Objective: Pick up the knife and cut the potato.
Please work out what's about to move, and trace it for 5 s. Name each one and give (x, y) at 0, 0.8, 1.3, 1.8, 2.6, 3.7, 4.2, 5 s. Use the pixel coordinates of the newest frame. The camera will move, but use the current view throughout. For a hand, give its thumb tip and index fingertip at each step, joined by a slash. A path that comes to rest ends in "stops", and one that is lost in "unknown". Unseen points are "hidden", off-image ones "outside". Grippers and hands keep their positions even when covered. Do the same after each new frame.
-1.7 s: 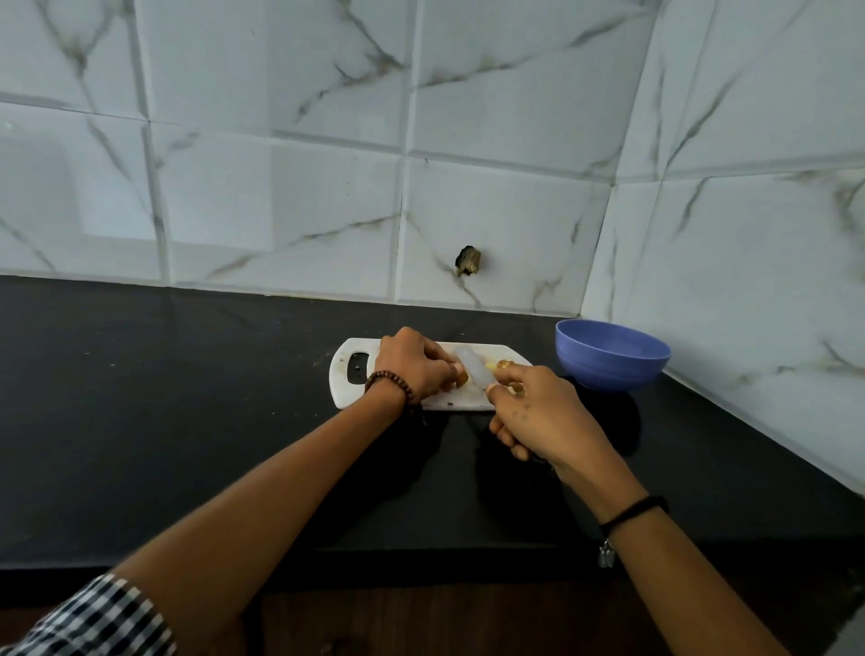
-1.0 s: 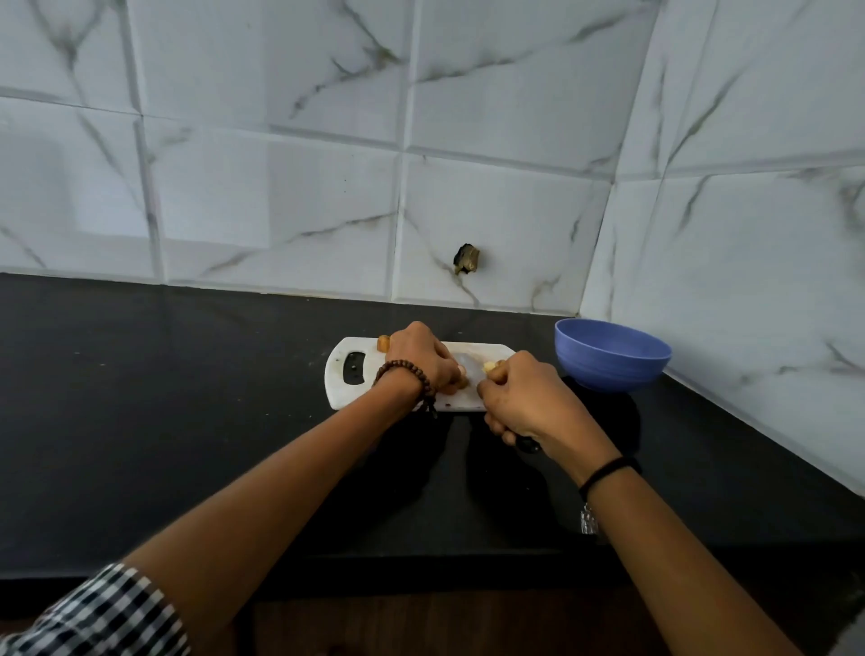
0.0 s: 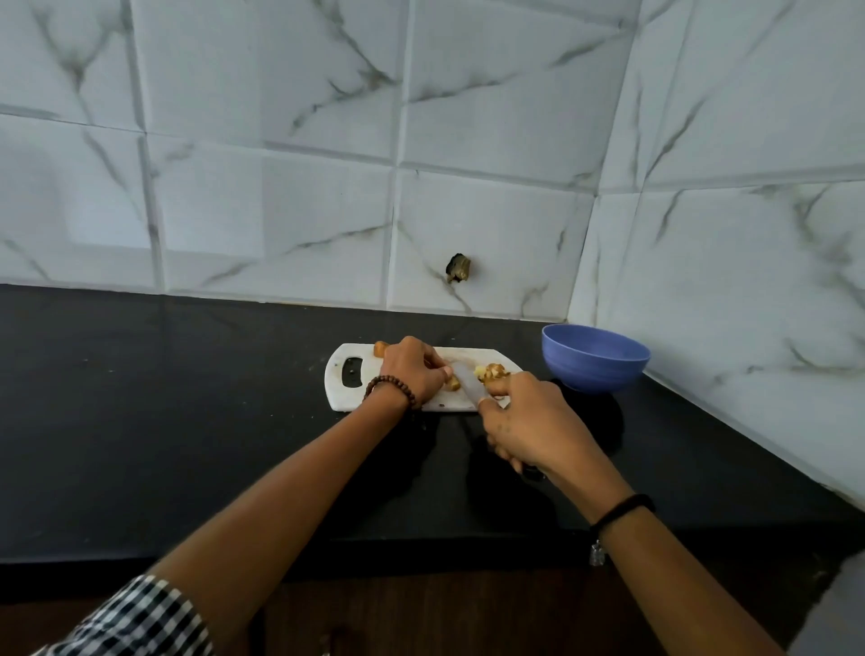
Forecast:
kitchen knife with black handle: (480, 394) (476, 399) (487, 386) (482, 383) (478, 381) (478, 388) (477, 387) (499, 412)
small potato piece: hidden (422, 366) (423, 367) (461, 381) stops
left hand: (447, 370)/(445, 370) (385, 345)/(390, 344) (426, 361)/(429, 355) (463, 387)/(456, 378) (455, 389)/(447, 384) (461, 381)/(456, 381) (459, 381)/(456, 382) (467, 382)/(461, 383)
right hand: (484, 395)/(481, 391) (476, 399)/(472, 373) (488, 390)/(488, 366) (483, 392)/(485, 367) (477, 387)/(479, 366) (480, 391)/(478, 369) (478, 390)/(481, 401) (500, 418)/(500, 423)

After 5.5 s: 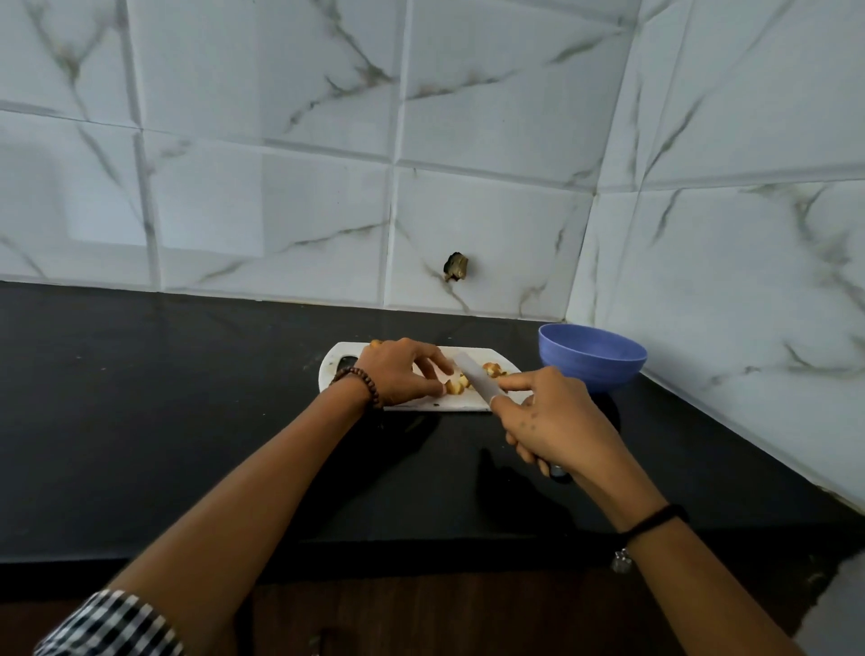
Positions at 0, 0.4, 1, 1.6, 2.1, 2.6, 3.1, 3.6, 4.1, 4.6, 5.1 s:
kitchen knife with black handle: (489, 390) (475, 388) (462, 390) (483, 411) (501, 388) (496, 384) (471, 385) (456, 379) (440, 378) (432, 383) (458, 393)
small potato piece: (453, 385) (445, 379) (444, 383) (444, 383) (442, 388) (442, 390) (434, 361) (424, 373) stops
left hand: (447, 385)/(452, 373) (447, 383)/(438, 376) (446, 381)/(443, 378) (447, 379)/(439, 378) (439, 364)/(447, 364) (451, 368)/(446, 372) (429, 362)/(436, 358) (425, 371)/(423, 367) (418, 374)/(418, 376) stops
right hand: (494, 395)/(488, 365) (479, 393)/(474, 366) (465, 391)/(468, 394) (489, 419)/(486, 412) (501, 390)/(499, 363) (500, 386)/(495, 357) (476, 389)/(475, 362) (463, 384)/(453, 365) (440, 383)/(443, 381) (439, 392)/(439, 383) (460, 397)/(463, 397)

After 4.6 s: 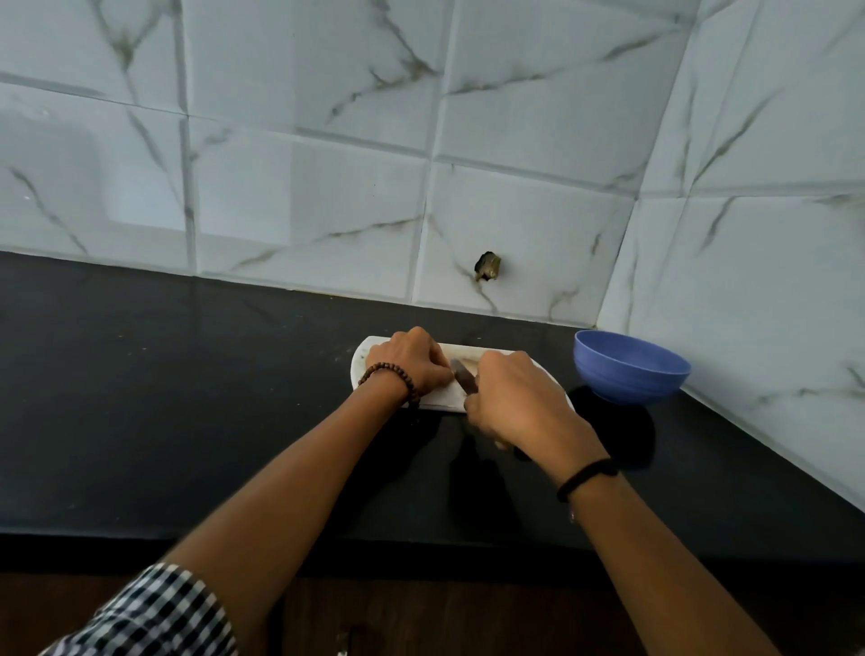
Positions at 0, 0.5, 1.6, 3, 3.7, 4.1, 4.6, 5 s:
kitchen knife with black handle: (469, 384) (497, 397) (494, 380) (492, 380) (477, 380) (456, 363) (475, 393) (502, 405)
brown-skinned potato chunk: hidden hidden (414, 344) (452, 376) stops
left hand: (451, 371)/(449, 376) (452, 369)/(449, 375) (416, 338)/(413, 321) (459, 377)/(442, 373) (454, 378)/(447, 372) (453, 377)/(448, 371) (455, 381)/(452, 376) (460, 377)/(453, 360)
right hand: (476, 394)/(475, 385) (500, 401)/(501, 401) (494, 386)/(495, 373) (494, 385)/(492, 385) (479, 387)/(481, 397) (469, 376)/(473, 374) (485, 405)/(489, 399) (517, 413)/(509, 408)

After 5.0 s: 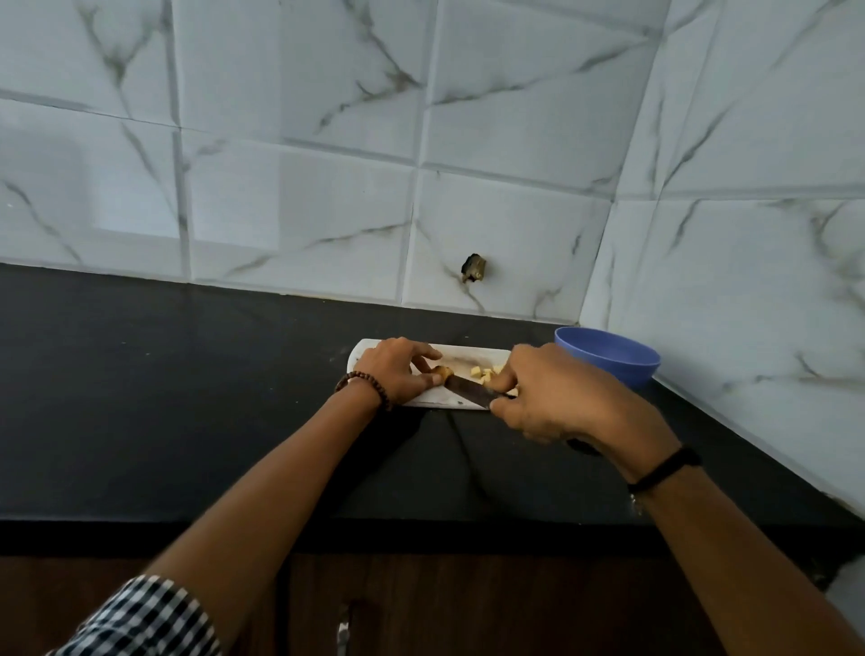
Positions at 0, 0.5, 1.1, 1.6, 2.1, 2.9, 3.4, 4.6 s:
kitchen knife with black handle: (484, 396) (456, 349) (421, 311) (440, 321) (472, 364) (468, 367) (466, 367) (463, 342)
left hand: (447, 373)/(441, 358) (440, 363)/(421, 365) (449, 367)/(438, 363) (455, 372)/(448, 368) (454, 371)/(445, 362) (452, 369)/(448, 365) (453, 368)/(448, 366) (437, 367)/(436, 364)
right hand: (498, 403)/(491, 399) (447, 374)/(466, 373) (419, 331)/(428, 334) (438, 331)/(450, 346) (474, 371)/(480, 377) (469, 372)/(465, 351) (466, 375)/(473, 368) (456, 367)/(470, 368)

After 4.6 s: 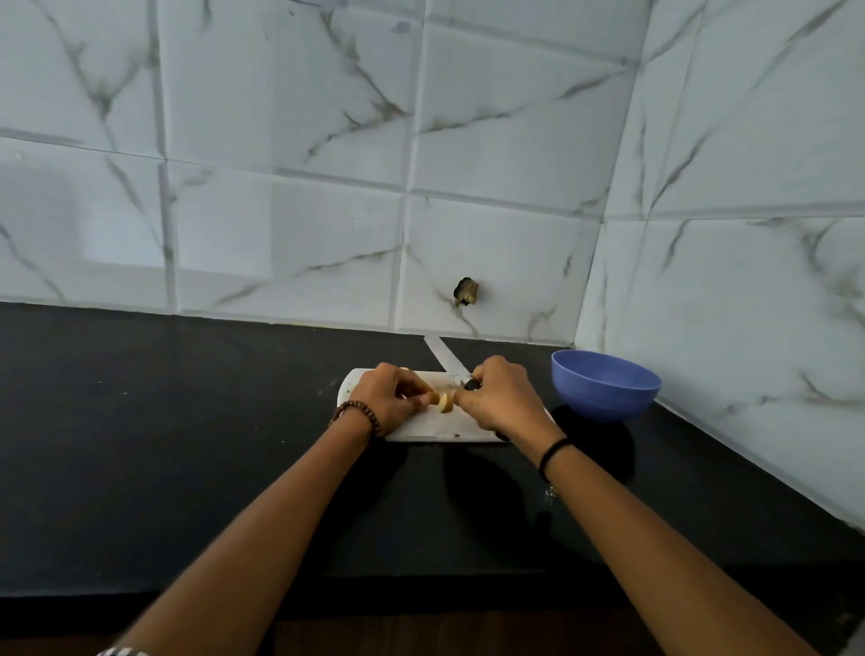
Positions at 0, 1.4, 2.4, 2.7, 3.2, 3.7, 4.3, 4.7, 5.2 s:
kitchen knife with black handle: (458, 371) (475, 404) (496, 412) (476, 418) (478, 430) (514, 422) (464, 386) (468, 389) (488, 373)
brown-skinned potato chunk: (445, 400) (456, 409) (460, 411) (455, 411) (451, 411) (460, 411) (462, 408) (461, 408) (473, 407)
left hand: (432, 398)/(431, 394) (459, 403)/(452, 404) (460, 406)/(447, 409) (454, 405)/(446, 407) (452, 407)/(446, 408) (446, 398)/(451, 392) (458, 407)/(457, 402) (455, 406)/(456, 398) (439, 384)/(457, 380)
right hand: (452, 397)/(466, 398) (477, 413)/(483, 420) (493, 422)/(502, 423) (481, 421)/(492, 428) (482, 446)/(490, 436) (509, 431)/(512, 424) (469, 412)/(470, 413) (470, 415)/(471, 415) (484, 392)/(493, 401)

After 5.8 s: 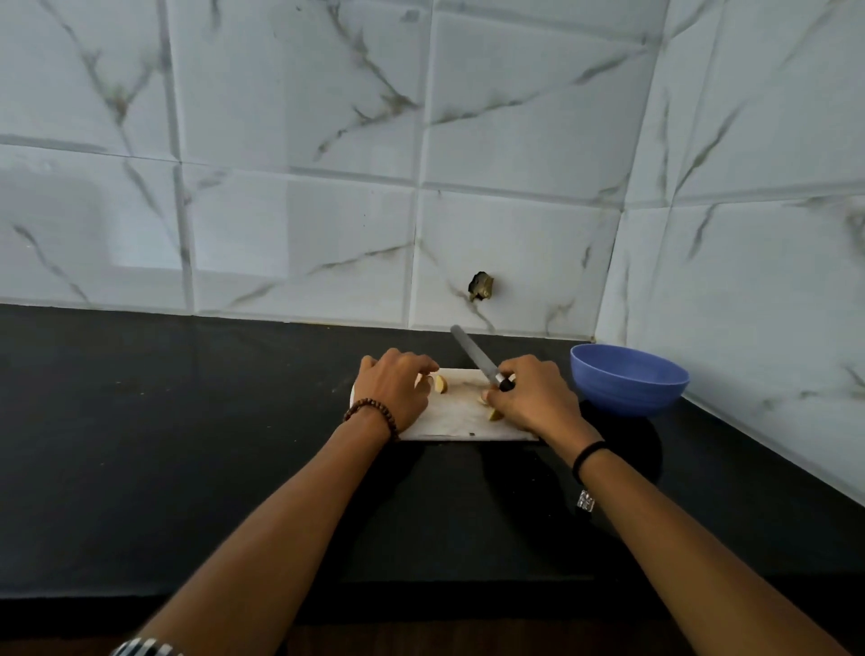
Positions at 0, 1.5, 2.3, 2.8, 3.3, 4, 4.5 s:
kitchen knife with black handle: (489, 368) (485, 370) (480, 385) (475, 382) (479, 389) (502, 413) (499, 394)
yellow potato slice: (438, 383) (460, 395) stops
left hand: (427, 371)/(437, 359) (459, 392)/(455, 384) (460, 394)/(456, 391) (466, 393)/(453, 390) (464, 394)/(461, 390) stops
right hand: (484, 392)/(490, 390) (492, 381)/(489, 404) (487, 387)/(482, 393) (483, 390)/(486, 405) (485, 394)/(495, 423) (515, 419)/(521, 427) (506, 397)/(503, 411)

